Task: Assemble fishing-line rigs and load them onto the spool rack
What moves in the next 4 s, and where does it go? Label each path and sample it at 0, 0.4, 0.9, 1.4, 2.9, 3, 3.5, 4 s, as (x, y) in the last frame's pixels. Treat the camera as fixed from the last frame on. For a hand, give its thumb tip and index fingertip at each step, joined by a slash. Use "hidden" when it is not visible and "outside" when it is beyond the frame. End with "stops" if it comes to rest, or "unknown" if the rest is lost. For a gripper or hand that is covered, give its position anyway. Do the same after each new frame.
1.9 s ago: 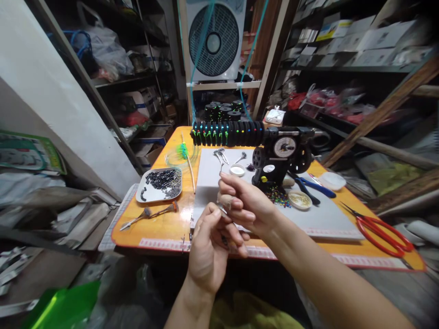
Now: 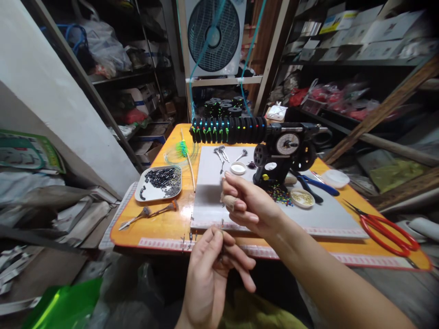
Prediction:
fishing-line rig with black sinker: (222, 245) (221, 233) (213, 236) (215, 243) (219, 243) (222, 236) (234, 189) hidden
left hand: (220, 230)/(233, 245) (220, 228)/(234, 227) (214, 245)/(212, 230) (213, 253)/(203, 226) (216, 249)/(203, 219) (219, 240)/(205, 215) (229, 180)/(235, 176) (231, 200)/(241, 217)
right hand: (221, 171)/(235, 194) (224, 174)/(228, 194) (216, 215)/(210, 219) (212, 225)/(215, 236) (226, 184)/(216, 185) (227, 168)/(217, 171) (224, 162)/(222, 170) (223, 159)/(232, 176)

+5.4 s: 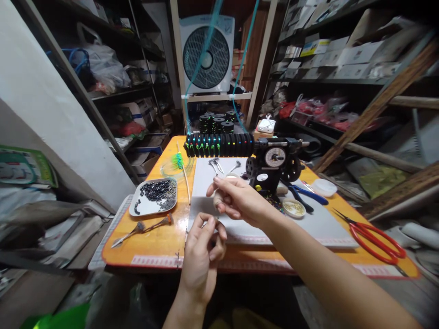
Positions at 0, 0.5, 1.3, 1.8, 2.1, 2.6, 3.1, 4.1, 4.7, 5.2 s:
fishing-line rig with black sinker: hidden (222, 201) (226, 282) (229, 295) (230, 299) (228, 241) (227, 250) (226, 303) (223, 301) (226, 306)
left hand: (216, 215)/(214, 227) (208, 221)/(200, 203) (221, 265)/(239, 302) (221, 273)/(247, 313) (222, 279)/(250, 324) (223, 226)/(237, 231) (229, 235)/(240, 261) (222, 265)/(245, 292) (220, 280)/(242, 312) (222, 284)/(247, 306)
right hand: (213, 176)/(211, 193) (213, 177)/(216, 189) (219, 202)/(224, 220) (222, 203)/(228, 220) (222, 203)/(228, 220) (222, 203)/(213, 219) (222, 201)/(224, 221) (219, 202)/(230, 225) stops

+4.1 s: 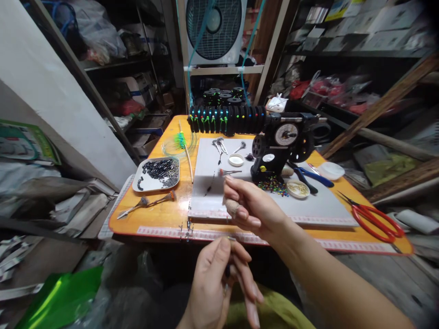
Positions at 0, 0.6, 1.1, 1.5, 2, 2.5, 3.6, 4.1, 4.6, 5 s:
metal clip with orange weight: (226, 172) (226, 172) (226, 172) (226, 172) (226, 172) (226, 172) (226, 172) (226, 172) (232, 197) (242, 202)
fishing-line rig with black sinker: (228, 267) (225, 265) (228, 269) (227, 262) (227, 203) (228, 232) (213, 246) hidden hidden hidden
left hand: (224, 236)/(247, 259) (222, 248)/(243, 275) (224, 252)/(248, 270) (221, 246)/(236, 226) (225, 205)/(227, 180) (228, 218)/(233, 239) (212, 225)/(216, 208) (211, 241)/(204, 215) (216, 205)/(217, 188) (234, 189)/(244, 176)
right hand: (225, 176)/(234, 199) (224, 178)/(234, 201) (227, 178)/(237, 200) (228, 173)/(234, 196) (227, 175)/(212, 194) (225, 171)/(237, 193) (239, 156)/(231, 157) (218, 149)/(218, 151) (233, 148)/(231, 164) (237, 148)/(235, 166)

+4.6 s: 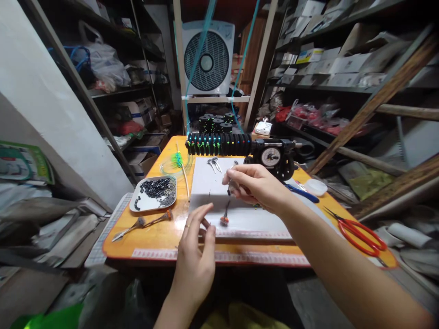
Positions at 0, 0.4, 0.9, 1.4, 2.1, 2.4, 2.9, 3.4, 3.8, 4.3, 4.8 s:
fishing-line rig with black sinker: (229, 191) (231, 194) (231, 207) (229, 231) (220, 216) (217, 214) (222, 227) (223, 234) (221, 243) stops
left hand: (212, 223)/(212, 206) (228, 207)/(236, 195) (231, 203)/(238, 224) (225, 218)/(245, 237) (220, 181)/(230, 186) (225, 181)/(232, 192) (226, 195)/(232, 212) (226, 212)/(236, 218) (223, 220)/(237, 231) (226, 223)/(239, 237) (225, 223)/(236, 238)
right hand: (225, 171)/(224, 185) (228, 172)/(227, 186) (225, 178)/(226, 190) (226, 178)/(225, 190) (226, 171)/(217, 178) (226, 162)/(213, 171) (218, 163)/(230, 180) (220, 164)/(229, 181) stops

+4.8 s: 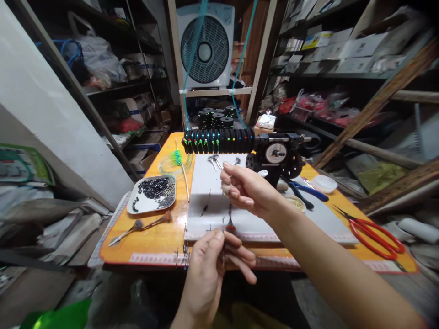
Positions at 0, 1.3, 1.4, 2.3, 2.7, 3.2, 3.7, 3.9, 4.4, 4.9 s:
metal clip with orange weight: (230, 223) (233, 225) (232, 224) (232, 222) (230, 189) stops
fishing-line rig with black sinker: (224, 256) (225, 216) (228, 227) (221, 228) (216, 230) (217, 241) (219, 232) (220, 233) (222, 234) (221, 230)
left hand: (225, 229)/(239, 246) (227, 193)/(227, 207) (226, 199)/(226, 212) (220, 210)/(225, 217) (214, 213)/(220, 204) (215, 223)/(220, 223) (214, 225)/(217, 226) (215, 227)/(221, 230) (219, 230)/(221, 232) (221, 229)/(221, 222)
right hand: (221, 164)/(228, 183) (220, 164)/(227, 182) (219, 165)/(227, 182) (236, 208)/(227, 208) (240, 196)/(229, 198) (216, 209)/(219, 218) (218, 207)/(215, 212) (221, 212)/(217, 217) (223, 218)/(225, 220) (229, 208)/(227, 206)

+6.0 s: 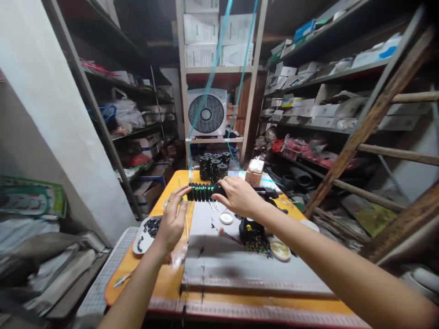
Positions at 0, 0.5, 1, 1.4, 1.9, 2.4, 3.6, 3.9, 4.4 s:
left hand: (188, 200)/(192, 190) (191, 181)/(195, 181) (198, 182)/(200, 186) (192, 194)/(196, 181) (192, 185)/(194, 186) (193, 197)/(195, 186) (194, 191)/(196, 185) (193, 186)/(195, 183) (193, 179)/(192, 188)
right hand: (216, 194)/(216, 186) (213, 180)/(213, 177) (222, 189)/(216, 184) (224, 210)/(216, 205) (214, 210)/(211, 212) (203, 205)/(201, 208) (207, 203)/(205, 211) (209, 206)/(207, 215) (225, 188)/(221, 184)

